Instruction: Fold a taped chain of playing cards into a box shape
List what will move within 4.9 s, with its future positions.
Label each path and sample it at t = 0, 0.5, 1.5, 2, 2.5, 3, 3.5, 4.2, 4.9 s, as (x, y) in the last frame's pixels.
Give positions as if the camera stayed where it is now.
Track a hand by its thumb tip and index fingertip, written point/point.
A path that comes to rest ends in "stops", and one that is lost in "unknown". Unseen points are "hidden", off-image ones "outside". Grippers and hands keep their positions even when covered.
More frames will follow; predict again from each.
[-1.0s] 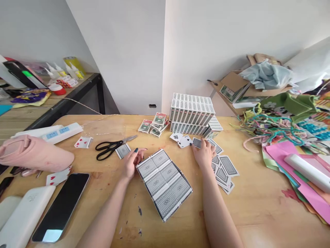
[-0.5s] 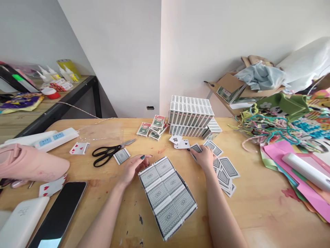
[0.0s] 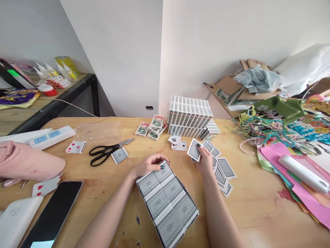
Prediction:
box made of taped playing cards: (167, 205) (170, 210) (165, 206) (171, 201) (167, 190) (170, 169) (175, 169) (158, 171) (158, 169)
two of spades playing card: (195, 150) (186, 148) (192, 147) (193, 162) (194, 155) (196, 143) (193, 156) (188, 177) (184, 177)
left hand: (162, 169)/(169, 162) (155, 177)/(160, 174) (155, 161)/(152, 171) (152, 157)/(151, 170) (134, 161)/(140, 176) (134, 163)/(142, 183) (167, 171)/(161, 173) (166, 177)/(165, 174) (166, 171)/(167, 168)
right hand: (198, 146)/(197, 149) (191, 146)/(190, 143) (193, 151)/(196, 150) (192, 165)/(192, 164) (193, 159)/(190, 166) (191, 146)/(192, 156) unknown

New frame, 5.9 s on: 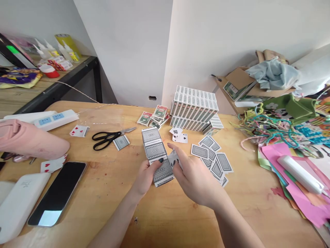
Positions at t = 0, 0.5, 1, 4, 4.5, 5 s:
box made of taped playing cards: (157, 156) (156, 157) (157, 157) hidden (167, 151) (158, 151)
two of spades playing card: (175, 161) (172, 159) (179, 161) (173, 166) (194, 151) (185, 154)
right hand: (178, 166)/(169, 146) (176, 168)/(169, 146) (174, 163)/(166, 153) (185, 166)/(181, 175) (189, 151)/(186, 160) (183, 152)/(175, 149)

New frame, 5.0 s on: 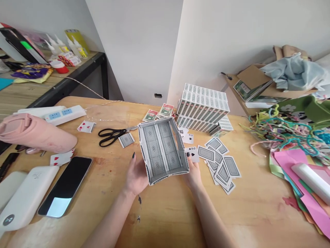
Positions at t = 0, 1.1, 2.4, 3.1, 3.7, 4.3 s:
box made of taped playing cards: (163, 151) (165, 149) (163, 149) (165, 154) (172, 160) (167, 148)
two of spades playing card: (191, 155) (183, 167) (184, 166) (187, 174) (181, 190) (178, 174)
left hand: (138, 152)/(153, 155) (163, 158)/(165, 154) (164, 163)/(166, 160) (168, 171)/(164, 169) (169, 176)/(164, 171) (167, 161)/(159, 161)
right hand: (188, 153)/(180, 150) (178, 165)/(175, 161) (180, 165)/(176, 161) (181, 169)/(180, 169) (181, 185)/(182, 188) (180, 168)/(180, 172)

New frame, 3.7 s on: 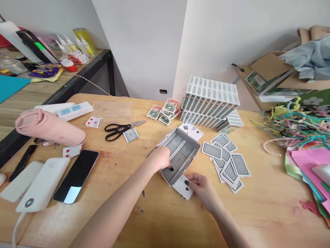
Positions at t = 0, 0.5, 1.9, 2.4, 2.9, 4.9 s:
box made of taped playing cards: (175, 156) (171, 143) (164, 140) (167, 142) (168, 142) hidden
two of spades playing card: (184, 186) (181, 170) (194, 166) (195, 164) (193, 165) (204, 149)
left hand: (172, 171)/(167, 166) (170, 157)/(162, 157) (169, 144)/(166, 153) (177, 152)/(176, 155) (178, 151)/(177, 153) unknown
right hand: (184, 181)/(185, 184) (183, 164)/(183, 168) (195, 162)/(190, 163) (197, 162)/(189, 156) (193, 164)/(188, 172) (211, 159)/(211, 168)

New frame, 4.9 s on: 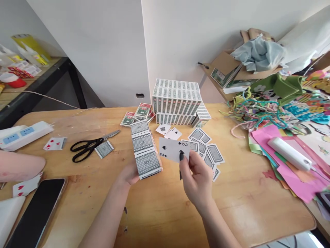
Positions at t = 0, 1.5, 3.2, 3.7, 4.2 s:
two of spades playing card: (174, 150) (169, 157) (159, 161) (158, 163) (158, 164)
right hand: (182, 159)/(182, 168) (168, 139)/(171, 149) (152, 136)/(162, 156) (154, 126)/(164, 153) (159, 127)/(168, 154)

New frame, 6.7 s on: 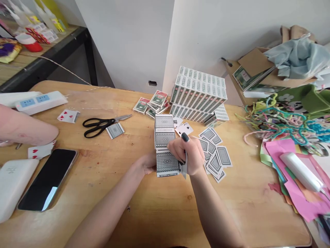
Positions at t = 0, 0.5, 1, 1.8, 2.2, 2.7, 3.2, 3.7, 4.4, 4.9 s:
box made of taped playing cards: (166, 145) (166, 145) (167, 145) (162, 145) (156, 147) (140, 145) (136, 154) (132, 159) (135, 149) (134, 151)
two of spades playing card: (184, 165) (185, 164) (202, 162) (184, 173) (183, 175) (181, 171) (181, 165) (180, 167) (179, 170) (178, 170)
left hand: (177, 153)/(178, 159) (177, 152)/(179, 158) (151, 145)/(151, 142) (170, 173)/(175, 165) (160, 175)/(168, 172) (156, 166)/(163, 156) (163, 171)/(169, 159) (159, 172)/(159, 158) (169, 166)/(162, 159) (167, 168)/(156, 167)
right hand: (183, 135)/(189, 161) (188, 136)/(190, 161) (196, 135)/(199, 148) (175, 150)/(175, 159) (173, 152)/(171, 159) (166, 148)/(163, 158) (174, 145)/(166, 143) (172, 146)/(165, 146) (168, 146)/(163, 150) (169, 146)/(163, 149)

